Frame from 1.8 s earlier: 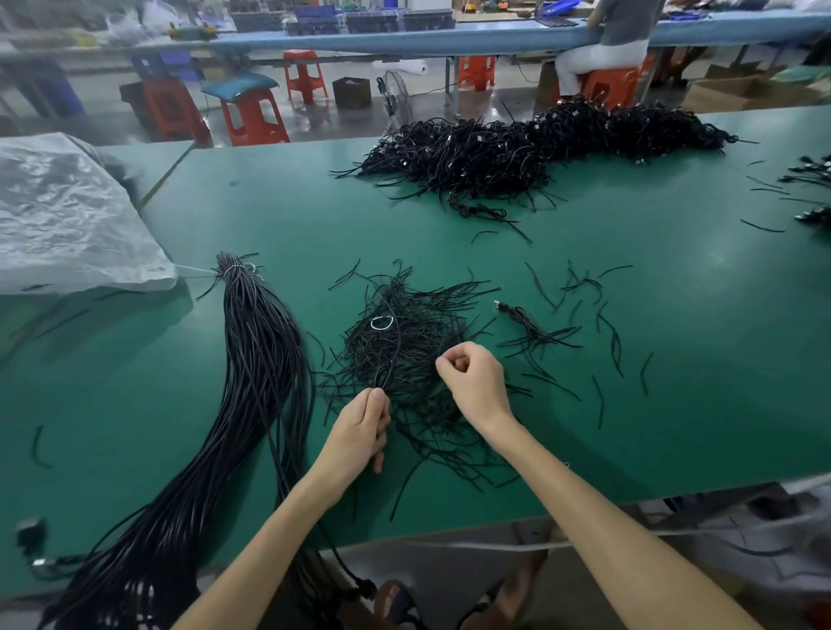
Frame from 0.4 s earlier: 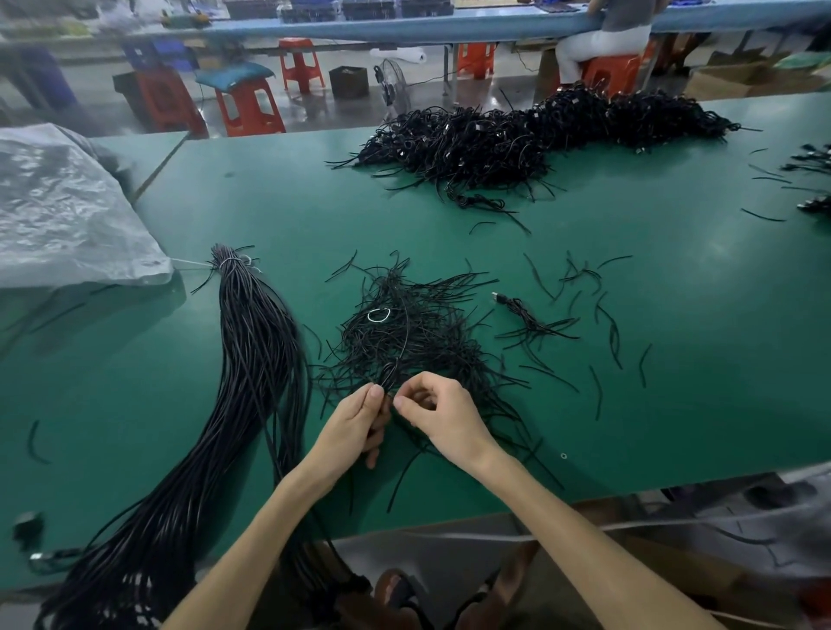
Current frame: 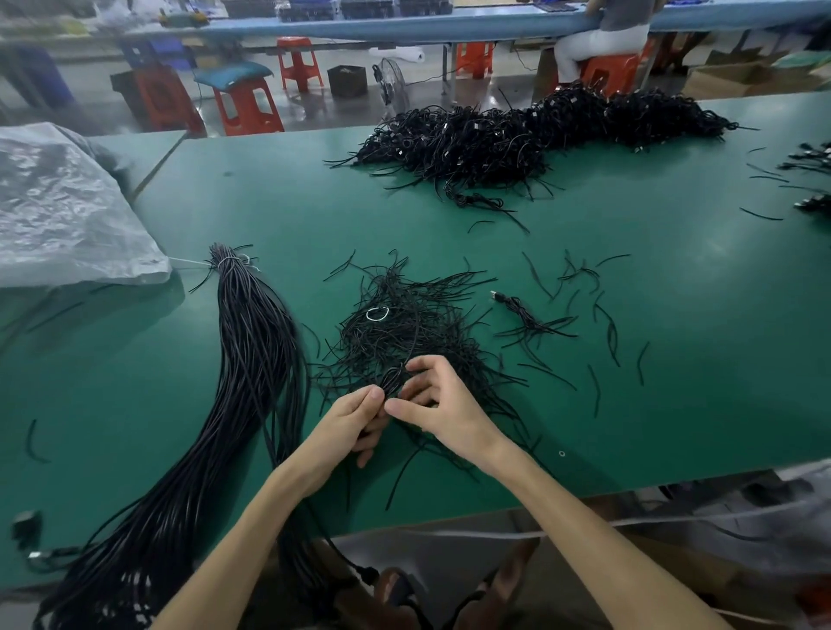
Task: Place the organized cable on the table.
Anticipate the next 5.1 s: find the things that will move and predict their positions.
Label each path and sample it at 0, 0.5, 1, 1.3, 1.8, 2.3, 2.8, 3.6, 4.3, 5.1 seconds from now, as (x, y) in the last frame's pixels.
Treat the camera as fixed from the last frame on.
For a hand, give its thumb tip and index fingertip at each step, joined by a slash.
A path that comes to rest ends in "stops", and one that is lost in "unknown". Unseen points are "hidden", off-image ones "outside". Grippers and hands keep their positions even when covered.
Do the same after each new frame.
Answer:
black USB cable: (392, 387) (399, 395) (391, 393) (398, 391) (404, 409) (408, 380) (389, 389) (400, 382) (394, 399) (524, 298)
black twist tie: (386, 405) (388, 417) (394, 404) (402, 392) hidden hidden hidden hidden hidden hidden
left hand: (386, 388)/(377, 419) (392, 400)/(385, 428) (388, 392)/(385, 423) (393, 388)/(404, 375) (378, 396)/(413, 356) (394, 384)/(389, 395) (404, 374)/(401, 382) (402, 353)/(375, 382) (405, 365)/(396, 404) (286, 385)/(278, 394)
right hand: (386, 402)/(403, 368) (382, 419)/(389, 392) (398, 399)/(410, 407) (412, 383)/(416, 392) (417, 389)/(414, 395) (409, 391)/(411, 400) (424, 360)/(418, 380) (432, 370)/(423, 370) (414, 393)/(400, 360) (508, 320)/(527, 301)

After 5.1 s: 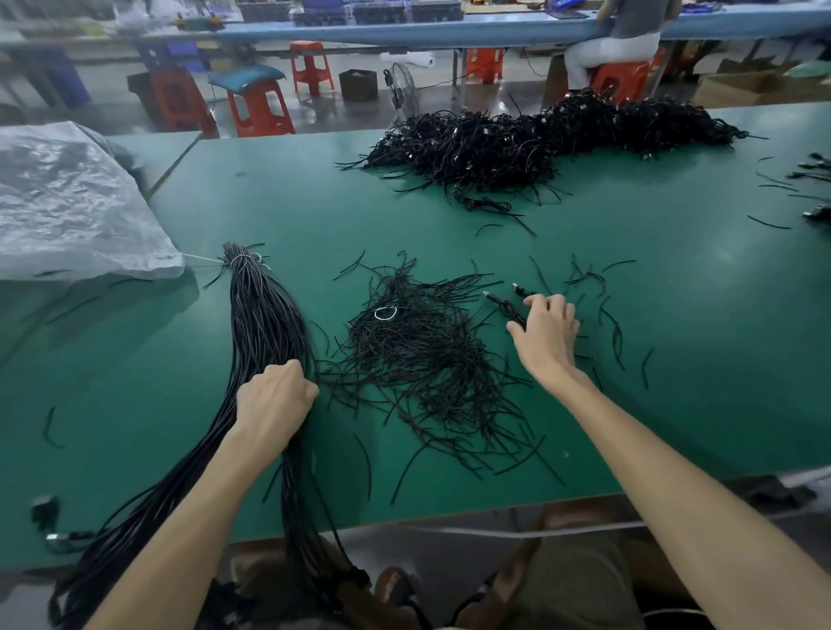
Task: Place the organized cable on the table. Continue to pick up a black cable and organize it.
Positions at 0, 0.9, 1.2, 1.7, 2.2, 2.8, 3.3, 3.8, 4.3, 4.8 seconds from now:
black USB cable: (309, 429) (384, 358) (374, 350) (386, 383) (401, 384) (405, 385) (402, 389) (380, 365) (421, 414) (390, 402)
left hand: (294, 381)/(287, 389) (377, 357)/(380, 380) (369, 341)/(383, 354) (386, 364)/(386, 374) (379, 350)/(400, 363) (411, 385)/(413, 423) (405, 383)/(430, 376) (378, 357)/(374, 397) (425, 405)/(455, 413) (380, 372)/(414, 366)
right hand: (513, 322)/(532, 303) (498, 321)/(464, 301) (498, 335)/(492, 311) (416, 370)/(417, 396) (423, 389)/(423, 414) (432, 378)/(477, 416) (417, 352)/(443, 406) (433, 378)/(468, 422) (425, 348)/(456, 399) (407, 403)/(428, 430)

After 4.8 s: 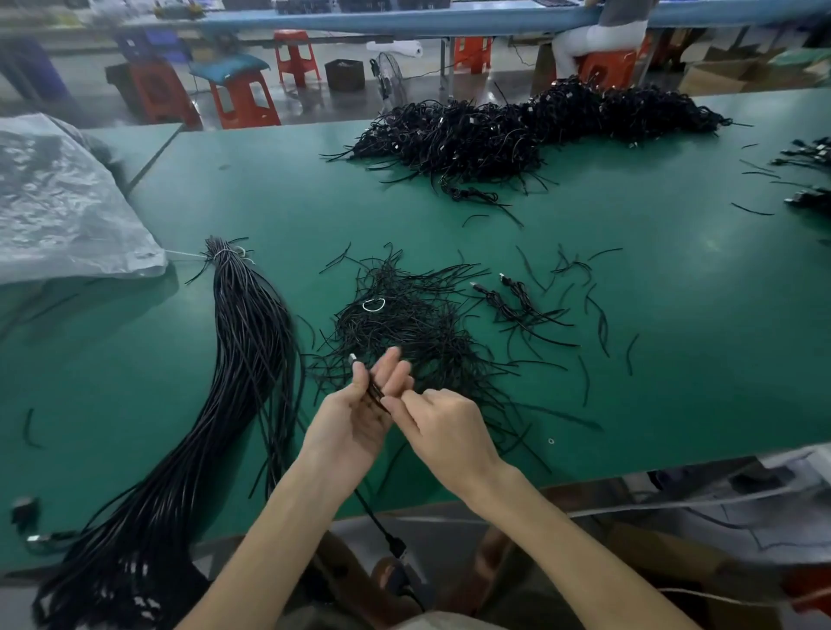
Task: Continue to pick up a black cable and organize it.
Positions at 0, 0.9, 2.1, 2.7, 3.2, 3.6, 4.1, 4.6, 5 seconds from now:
black USB cable: (377, 394) (388, 400) (386, 391) (388, 431) (402, 412) (347, 361) (340, 360) (350, 359) (385, 369)
left hand: (366, 364)/(400, 358) (388, 378)/(418, 384) (388, 383)/(413, 394) (396, 450)/(383, 433) (407, 407)/(391, 429) (348, 363)/(343, 388) (335, 359)/(339, 389) (348, 361)/(348, 391) (385, 370)/(380, 400)
right hand: (393, 394)/(415, 421) (401, 343)/(416, 394) (382, 411)/(379, 399) (404, 434)/(399, 431) (416, 406)/(408, 406) (428, 388)/(424, 365) (390, 409)/(403, 406) (406, 380)/(413, 389) (393, 375)/(400, 382)

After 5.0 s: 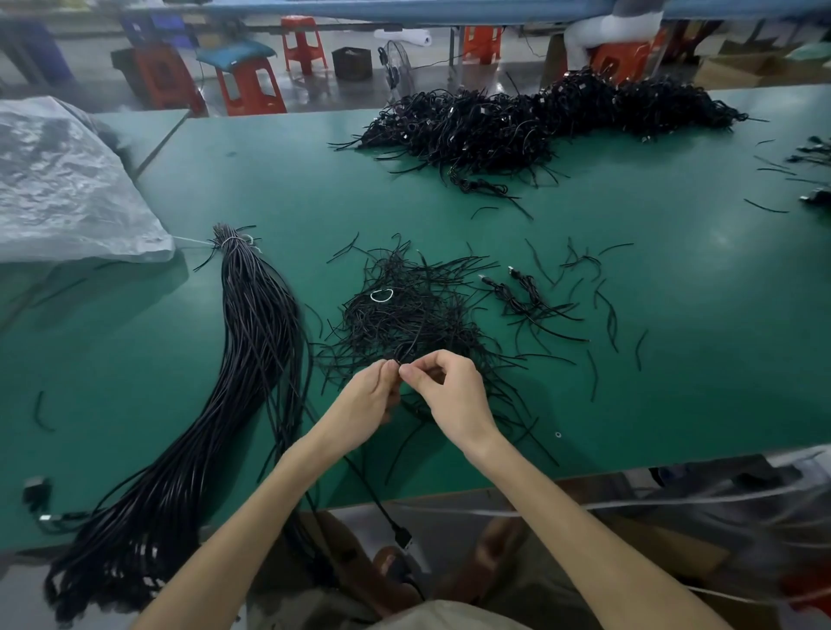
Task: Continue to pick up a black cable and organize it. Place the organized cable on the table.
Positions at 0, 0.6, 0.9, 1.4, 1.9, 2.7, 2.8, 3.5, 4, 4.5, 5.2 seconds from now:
black USB cable: (393, 360) (408, 367) (419, 379) (405, 365) (401, 374) (414, 325) (413, 330) (408, 347) (405, 331) (394, 385) (424, 350)
black twist tie: (400, 370) (405, 381) (396, 395) (401, 379) (411, 374) (411, 341) (414, 343) (413, 347) hidden hidden hidden
left hand: (393, 360)/(388, 390) (397, 361)/(384, 397) (410, 372)/(429, 388) (395, 355)/(385, 389) (386, 363)/(406, 379) (401, 331)/(389, 358) (404, 335)/(392, 368) (401, 364)/(420, 319) (400, 334)/(392, 355) (405, 363)/(387, 395) (407, 358)/(412, 352)
right hand: (401, 365)/(408, 373) (400, 383)/(408, 351) (390, 397)/(383, 373) (402, 380)/(405, 381) (415, 371)/(421, 380) (419, 342)/(425, 351) (421, 342)/(428, 353) (420, 348)/(427, 357) (415, 360)/(423, 368) (419, 376)/(416, 387) (437, 362)/(434, 337)

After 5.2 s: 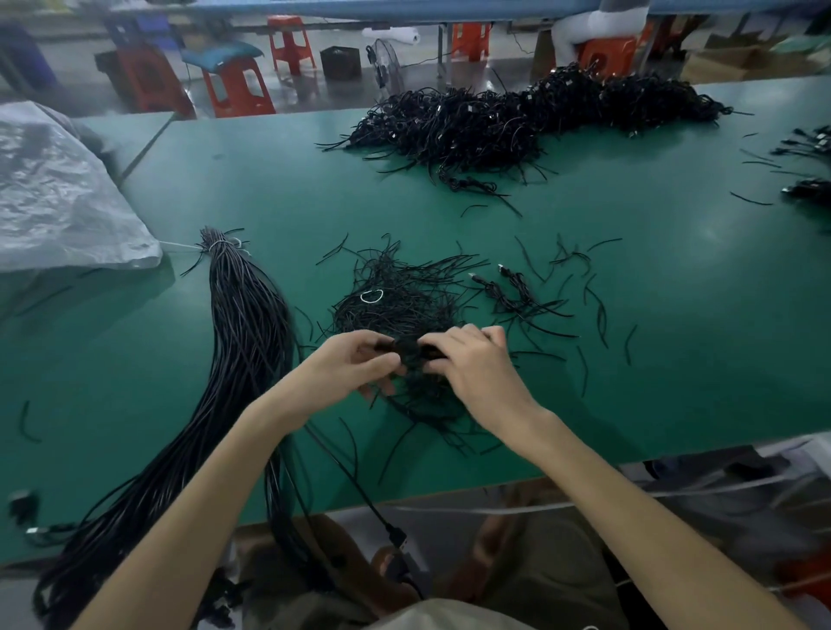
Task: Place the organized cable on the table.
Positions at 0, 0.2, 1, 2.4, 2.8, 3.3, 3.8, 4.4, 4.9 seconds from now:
black USB cable: (410, 351) (487, 291) (501, 291) stops
black USB cable: hidden (319, 372) (344, 384) (362, 364) (372, 368) (420, 391) (360, 338) (361, 341) (390, 352)
left hand: (396, 358)/(401, 352) (324, 368)/(323, 369) (336, 377)/(338, 381) (303, 296)/(314, 298) (320, 281)/(357, 299) (428, 398)/(427, 448) (340, 294)/(386, 283) (336, 306)/(384, 300) (398, 346)/(420, 374)
right hand: (427, 362)/(424, 337) (473, 309)/(485, 302) (456, 326)/(457, 295) (397, 382)/(396, 387) (407, 374)/(409, 400) (416, 331)/(468, 371) (384, 348)/(416, 406) (400, 315)/(421, 374) (427, 293)/(435, 346)

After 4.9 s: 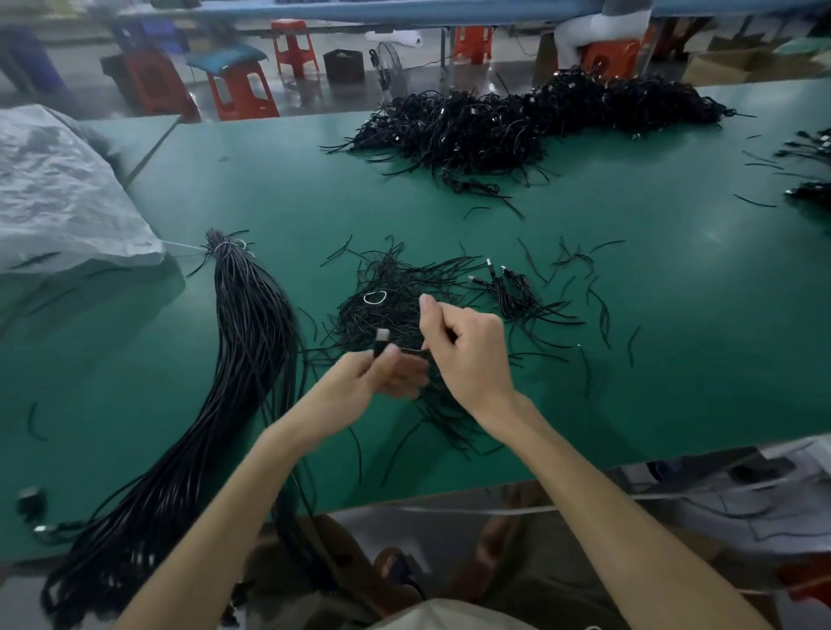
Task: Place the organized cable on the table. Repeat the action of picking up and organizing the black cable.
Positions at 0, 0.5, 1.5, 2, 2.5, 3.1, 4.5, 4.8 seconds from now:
black USB cable: (393, 353) (372, 353) (392, 362) (396, 381) (402, 397) (319, 339) (338, 346) (340, 348)
left hand: (401, 347)/(423, 375) (359, 318)/(381, 322) (388, 349)/(402, 372) (396, 377)/(387, 383) (406, 391)/(381, 433) (314, 346)/(320, 376) (338, 347)/(343, 378) (342, 349)/(343, 383)
right hand: (430, 294)/(438, 347) (384, 362)/(408, 362) (385, 387)/(388, 342) (424, 392)/(405, 388) (428, 408)/(408, 411) (409, 378)/(418, 355) (426, 367)/(431, 361) (435, 364)/(441, 360)

